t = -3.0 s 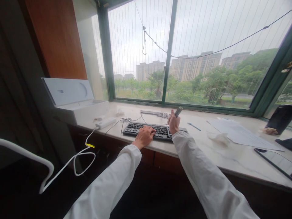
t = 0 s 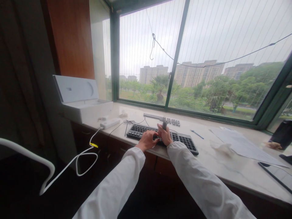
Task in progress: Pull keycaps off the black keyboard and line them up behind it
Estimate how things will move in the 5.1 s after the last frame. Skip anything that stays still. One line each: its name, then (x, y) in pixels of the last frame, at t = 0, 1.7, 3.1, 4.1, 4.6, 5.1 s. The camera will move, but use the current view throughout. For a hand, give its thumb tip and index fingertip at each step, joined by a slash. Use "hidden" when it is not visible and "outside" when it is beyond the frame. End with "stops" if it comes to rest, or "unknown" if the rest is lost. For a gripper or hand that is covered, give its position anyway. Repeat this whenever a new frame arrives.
dark-handled metal prying tool: (165, 125) hidden (168, 126) (187, 128) stops
left hand: (159, 139)/(158, 136) (160, 139)/(159, 137) (159, 137)/(159, 135) (156, 134)/(158, 132) (156, 134)/(155, 131) (158, 136)/(157, 134)

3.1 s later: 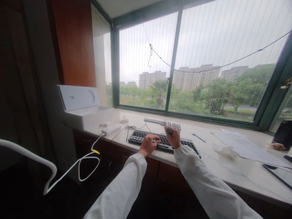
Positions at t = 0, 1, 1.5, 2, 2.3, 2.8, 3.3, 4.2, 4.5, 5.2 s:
dark-handled metal prying tool: (169, 131) (189, 131) (187, 133) (188, 132) (189, 132) (188, 132) (188, 133) (187, 133) stops
left hand: (161, 142)/(161, 140) (157, 139)/(159, 136) (158, 139)/(157, 136) (159, 141)/(158, 138) (160, 142)/(159, 139) (160, 142)/(159, 138) (162, 143)/(160, 138) (158, 141)/(159, 138) (160, 141)/(159, 138) (155, 136)/(154, 134)
right hand: (165, 129)/(165, 133) (187, 132)/(189, 136) (187, 133)/(188, 137) (187, 132)/(188, 137) (187, 133)/(188, 137) (186, 132)/(188, 138) (187, 133)/(188, 138) (185, 132)/(187, 137) stops

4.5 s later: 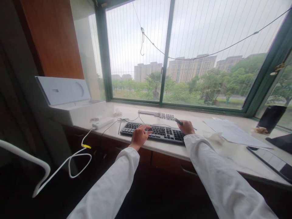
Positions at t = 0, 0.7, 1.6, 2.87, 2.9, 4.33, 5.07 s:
dark-handled metal prying tool: (179, 122) (177, 122) (173, 125) (175, 125) (175, 125) (176, 124) (176, 111)
black keycap: (148, 130) (144, 128) (149, 126) (154, 114) (154, 114) hidden hidden
left hand: (151, 132)/(151, 129) (146, 127)/(146, 125) (149, 128)/(148, 127) (153, 115)/(154, 115) (153, 115)/(154, 115) (155, 112)/(155, 111) (150, 133)/(150, 129)
right hand: (177, 122)/(179, 127) (177, 123)/(178, 127) (172, 124)/(173, 127) (174, 123)/(176, 128) (175, 123)/(176, 128) (175, 123)/(176, 126) (168, 110)/(170, 117)

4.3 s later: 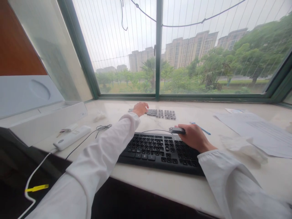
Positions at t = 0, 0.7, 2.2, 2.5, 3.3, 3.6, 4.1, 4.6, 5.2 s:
dark-handled metal prying tool: (178, 131) (178, 117) (136, 135) (136, 137) (144, 134) (148, 133) (140, 140) (201, 132) (181, 132)
black keycap: hidden hidden hidden hidden (132, 152) (131, 154) (124, 154) (124, 155) (122, 156)
left hand: (148, 111)/(148, 110) (135, 158)/(137, 147) (138, 156)/(137, 150) (139, 157)/(137, 149) (139, 157)/(137, 149) (138, 157)/(138, 152) (128, 151)/(129, 147) (131, 153)/(130, 149) (128, 154)/(128, 147)
right hand: (177, 129)/(179, 133) (163, 115)/(168, 127) (123, 137)/(135, 146) (123, 138)/(134, 148) (129, 135)/(140, 145) (134, 129)/(141, 140) (133, 137)/(138, 142) (194, 129)/(196, 137) (181, 131)/(181, 133)

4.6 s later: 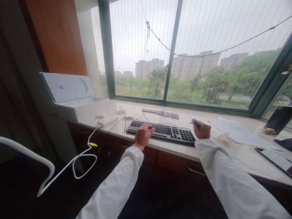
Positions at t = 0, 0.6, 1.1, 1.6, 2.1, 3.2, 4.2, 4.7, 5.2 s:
dark-handled metal prying tool: (196, 123) (184, 123) (180, 116) (179, 119) stops
black keycap: (149, 130) (149, 129) (149, 128) (152, 111) hidden (155, 112) (156, 113) (156, 113) hidden
left hand: (154, 128)/(153, 128) (154, 127)/(152, 126) (155, 128)/(153, 126) (156, 112)/(155, 112) (158, 111)/(157, 110) (155, 112)/(155, 111) (155, 112)/(155, 113) (156, 112)/(155, 113) (156, 110)/(156, 110)
right hand: (192, 122)/(193, 127) (184, 122)/(184, 125) (182, 117)/(181, 118) (181, 119)/(181, 121) stops

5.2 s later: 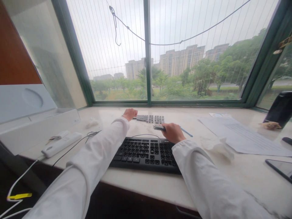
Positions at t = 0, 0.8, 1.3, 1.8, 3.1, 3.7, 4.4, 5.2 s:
dark-handled metal prying tool: (160, 128) (159, 117) (147, 122) (135, 128) hidden (128, 131) (116, 138) (136, 144)
black keycap: hidden hidden hidden hidden hidden hidden (114, 156) (108, 152)
left hand: (136, 116)/(136, 116) (116, 155)/(122, 150) (114, 155)/(120, 154) (114, 156)/(121, 154) (114, 157)/(120, 155) (115, 157)/(119, 155) (119, 159)/(120, 156) (111, 153)/(114, 146)
right hand: (162, 127)/(163, 130) (153, 117)/(156, 127) unknown

